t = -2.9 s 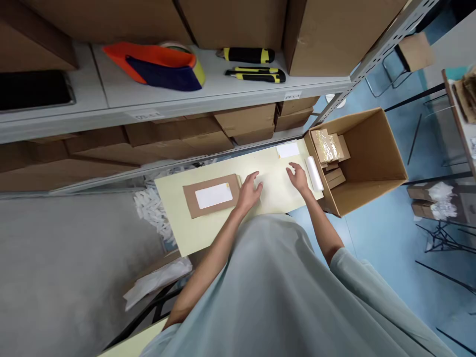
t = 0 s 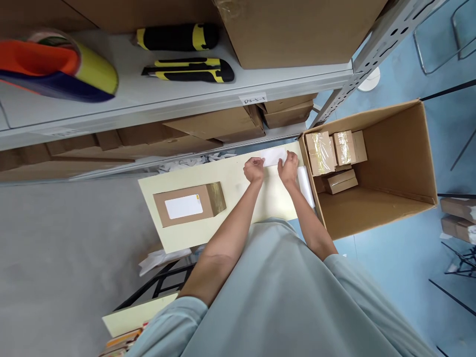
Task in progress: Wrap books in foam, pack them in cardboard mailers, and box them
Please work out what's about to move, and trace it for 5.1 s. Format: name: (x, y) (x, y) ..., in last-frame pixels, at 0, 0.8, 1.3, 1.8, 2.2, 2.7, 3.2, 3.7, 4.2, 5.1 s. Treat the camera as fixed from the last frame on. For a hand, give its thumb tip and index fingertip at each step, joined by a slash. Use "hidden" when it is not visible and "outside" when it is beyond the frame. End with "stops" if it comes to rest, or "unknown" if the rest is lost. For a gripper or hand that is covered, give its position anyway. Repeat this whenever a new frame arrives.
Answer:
white shipping label: (274, 157) (290, 153) (292, 152) (305, 156) (267, 171) (176, 251) (86, 294) (66, 295) (82, 292) (106, 309)
left hand: (262, 159)/(262, 160) (289, 166)/(291, 155) (281, 167)/(285, 152) (284, 168)/(286, 152) (260, 174)/(277, 178) (150, 277)/(171, 258) (45, 311)/(87, 296) (50, 354)/(93, 319) (77, 337)/(99, 320) (91, 312)/(101, 310)
right hand: (281, 159)/(285, 152) (292, 142)/(294, 146) (301, 147)/(299, 151) (318, 152)/(314, 157) (261, 191)/(260, 188) (159, 250)/(186, 237) (48, 332)/(112, 306) (31, 347)/(109, 322) (53, 340)/(124, 315) (75, 319)/(107, 306)

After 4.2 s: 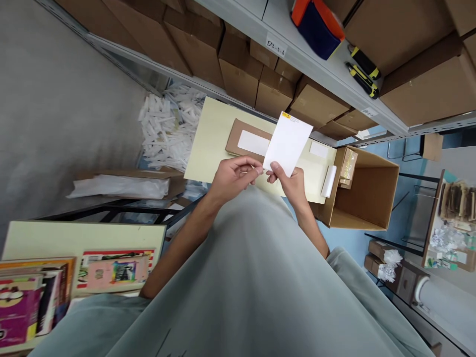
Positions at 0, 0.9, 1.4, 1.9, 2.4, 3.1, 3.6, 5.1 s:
white shipping label: (288, 145) (240, 171) (241, 161) (244, 147) (253, 145) (271, 139) (274, 142) (254, 147)
left hand: (265, 170)/(259, 171) (233, 168)/(232, 172) unknown
right hand: (269, 160)/(269, 179) (241, 162)/(244, 170) (256, 168)/(257, 172) (255, 159)/(254, 165) (240, 174)/(239, 174) (282, 155)/(279, 161) (281, 162)/(277, 168) (268, 150)/(270, 153)

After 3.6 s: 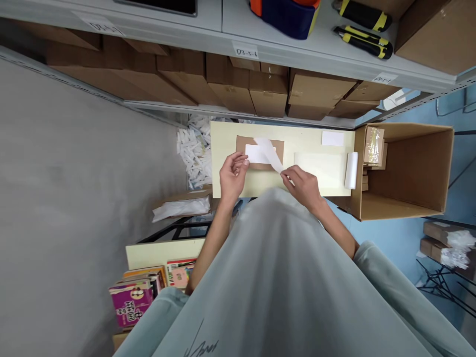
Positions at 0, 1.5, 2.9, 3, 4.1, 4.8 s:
left hand: (249, 160)/(243, 154) (246, 154)/(245, 154) (256, 158)/(246, 154) (254, 154)/(245, 151) (264, 161)/(265, 147) (258, 164)/(256, 148)
right hand: (281, 174)/(281, 178) (275, 154)/(278, 157) (276, 154)/(277, 155) (277, 153)/(277, 154) (267, 158)/(267, 146) (272, 159)/(274, 147)

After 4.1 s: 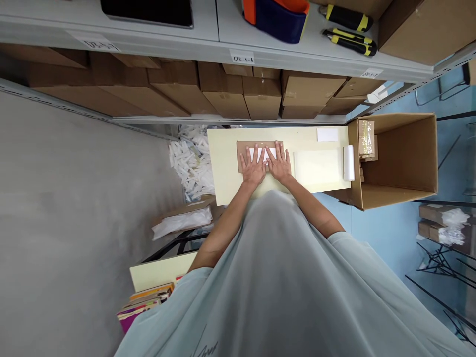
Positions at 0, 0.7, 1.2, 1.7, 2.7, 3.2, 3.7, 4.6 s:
brown cardboard mailer: (260, 156) (260, 156) (260, 156) (260, 156) (260, 156) (268, 168) (266, 184) (379, 202)
left hand: (266, 162)/(264, 149) (260, 165)/(256, 151) (259, 173)/(253, 158) (257, 174)/(253, 158) (253, 176)/(235, 160) (248, 173)/(245, 168) (248, 182)/(246, 181) (398, 207)/(394, 195)
right hand: (268, 159)/(266, 147) (273, 159)/(273, 148) (273, 171)/(272, 157) (270, 175)/(268, 160) (283, 176)/(289, 160) (291, 171)/(288, 172) (285, 190)/(284, 194) (378, 217)/(367, 216)

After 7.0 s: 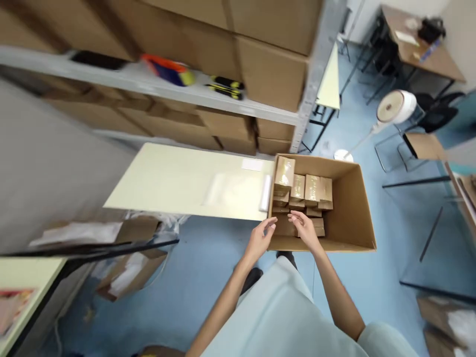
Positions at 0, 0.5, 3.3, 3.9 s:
left hand: (274, 226)/(278, 221) outside outside (13, 232)/(37, 222)
right hand: (291, 217)/(289, 214) outside/(39, 325) outside outside/(41, 217)

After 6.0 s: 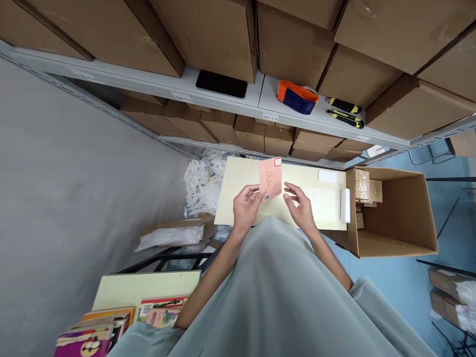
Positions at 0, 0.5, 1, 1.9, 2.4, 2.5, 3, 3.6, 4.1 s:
small pink book: (271, 178) (288, 186) (271, 188) (277, 195) (276, 192) (276, 194) (281, 200) (277, 206) (276, 202)
left hand: (265, 189)/(262, 189) (272, 193)/(268, 183) (266, 196)/(266, 194) (269, 203)/(271, 199) (275, 207)/(276, 199) (280, 211)/(282, 203) (269, 203)/(268, 197) (260, 203)/(263, 206) (260, 201)/(261, 200)
right hand: (283, 194)/(283, 184) (294, 192)/(290, 195) (290, 193)/(292, 184) (281, 198)/(276, 193) (270, 207)/(272, 197) (275, 203)/(273, 200) (288, 203)/(280, 198) (287, 206)/(279, 208) (288, 202)/(284, 198)

